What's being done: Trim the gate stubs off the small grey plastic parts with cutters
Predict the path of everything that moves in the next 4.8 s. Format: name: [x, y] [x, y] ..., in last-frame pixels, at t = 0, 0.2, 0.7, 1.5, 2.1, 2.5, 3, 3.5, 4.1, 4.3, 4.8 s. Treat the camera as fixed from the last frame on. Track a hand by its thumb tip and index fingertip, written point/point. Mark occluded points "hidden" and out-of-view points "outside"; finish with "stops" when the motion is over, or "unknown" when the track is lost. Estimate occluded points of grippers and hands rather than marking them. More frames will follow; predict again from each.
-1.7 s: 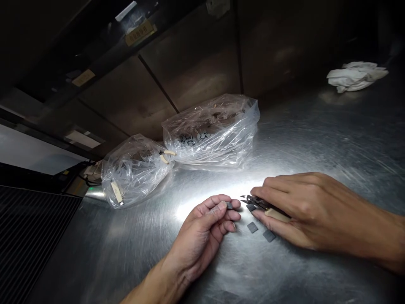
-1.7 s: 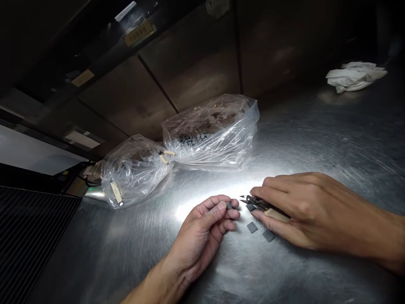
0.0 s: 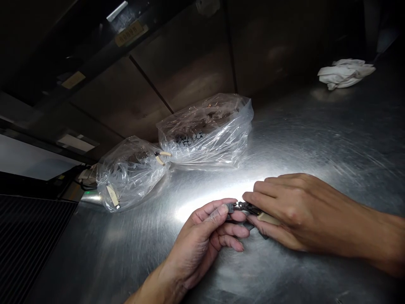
right hand: [254, 210]/[259, 213] [254, 210]/[259, 212] [256, 206]/[260, 215] [267, 204]/[259, 217] [254, 207]/[262, 210] [252, 213]/[259, 217] [252, 212]/[259, 217] [255, 215]/[259, 220] [255, 214]/[259, 216] [255, 215]/[259, 218] [255, 218]/[256, 219]

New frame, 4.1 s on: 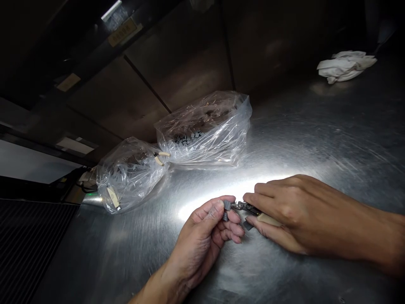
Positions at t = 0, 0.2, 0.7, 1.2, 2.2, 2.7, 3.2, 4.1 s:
side cutters with cream handles: [250, 209] [249, 212] [249, 214] [249, 214] [254, 192] [240, 202] [245, 205] [250, 207]
small square grey plastic part: [227, 205] [227, 205] [228, 207] [229, 207] [217, 220] [217, 225] [215, 222] [210, 217]
left hand: [230, 202]/[236, 201] [231, 203]/[237, 200] [232, 202]/[236, 200] [234, 205]/[236, 201] [227, 201]/[229, 210] [230, 204]/[231, 209] [239, 215]/[240, 215] [240, 213]/[234, 201]
right hand: [255, 213]/[259, 215] [255, 214]/[259, 217] [256, 217]/[256, 218] [255, 217]/[257, 220] [257, 200]/[252, 201] [248, 207]/[240, 208] [241, 213]/[228, 210] [254, 209]/[246, 205]

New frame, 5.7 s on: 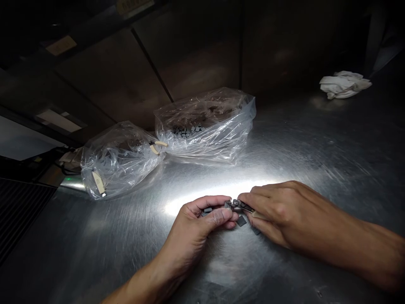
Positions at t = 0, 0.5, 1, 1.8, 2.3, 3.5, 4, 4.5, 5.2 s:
side cutters with cream handles: [245, 207] [249, 194] [248, 198] [246, 206] [245, 207] [244, 204] [245, 211] [242, 210] [246, 206]
left hand: [237, 208]/[231, 201] [233, 205]/[227, 198] [225, 198]/[223, 200] [231, 201]/[227, 193] [234, 203]/[235, 197] [235, 202]/[236, 199] [233, 201]/[229, 195] [231, 204]/[226, 194] [234, 203]/[231, 199]
right hand: [249, 210]/[249, 215] [251, 197]/[243, 194] [250, 199]/[242, 199] [252, 206]/[253, 213] [253, 208]/[252, 215] [250, 206]/[250, 213] [253, 211]/[252, 217] [251, 213]/[250, 220] [252, 208]/[253, 214]

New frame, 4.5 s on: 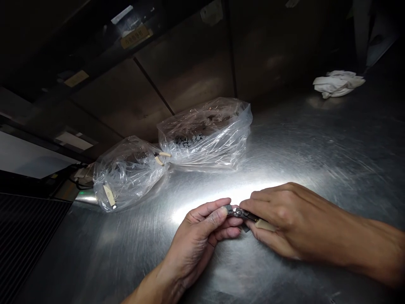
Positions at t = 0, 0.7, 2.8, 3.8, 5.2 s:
side cutters with cream handles: [247, 215] [250, 212] [270, 150] [268, 161] [264, 198]
small square grey plastic part: hidden hidden [256, 211] hidden [237, 201]
left hand: [233, 210]/[229, 201] [236, 209]/[234, 205] [215, 165]/[212, 155] [253, 229]/[261, 228] [249, 205]/[240, 195]
right hand: [256, 219]/[255, 225] [256, 213]/[258, 219] [270, 166]/[263, 160] [269, 169]/[265, 164] [267, 200]/[261, 199]

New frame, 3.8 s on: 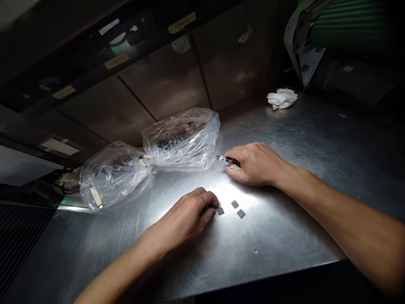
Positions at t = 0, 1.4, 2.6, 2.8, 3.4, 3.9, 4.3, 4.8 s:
side cutters with cream handles: [229, 160] [221, 188] [221, 193] stops
left hand: [212, 212]/[219, 211] [207, 193]/[204, 187] [206, 192]/[201, 184] [208, 194]/[203, 185] [210, 192]/[205, 187] [212, 194]/[206, 188] stops
right hand: [228, 166]/[228, 163] [223, 190]/[221, 190] [223, 194]/[225, 197] [223, 196]/[223, 197] [224, 198]/[225, 199] [226, 197]/[227, 199] [225, 199]/[226, 200] [230, 192]/[228, 201]

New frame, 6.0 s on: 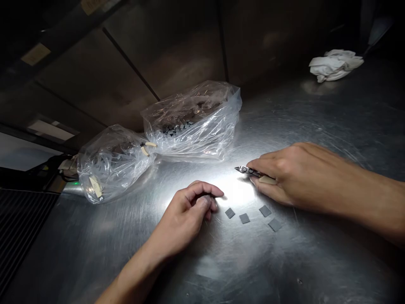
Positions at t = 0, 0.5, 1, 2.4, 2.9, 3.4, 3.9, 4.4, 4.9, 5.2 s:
side cutters with cream handles: [252, 172] [251, 178] [250, 182] [247, 195] [247, 195] [246, 197] [244, 196] [246, 192] [240, 196] [238, 195]
small square grey plastic part: [230, 213] [230, 213] [223, 192] [226, 195] [227, 195] [228, 198] [227, 197] [224, 196] stops
left hand: [215, 197]/[225, 197] [231, 214]/[233, 214] [228, 193]/[230, 187] [234, 196]/[233, 188] [233, 196]/[234, 189] [231, 197]/[236, 192] [231, 195]/[234, 191] [229, 193]/[231, 191] [230, 194]/[233, 192] [229, 194]/[229, 189]
right hand: [258, 176]/[260, 181] [253, 183]/[261, 186] [250, 186]/[258, 189] [250, 199]/[253, 201] [254, 195]/[254, 201] [267, 194]/[252, 202] [262, 194]/[254, 205] [254, 193]/[253, 199] [249, 198]/[246, 202] [248, 196]/[245, 202]

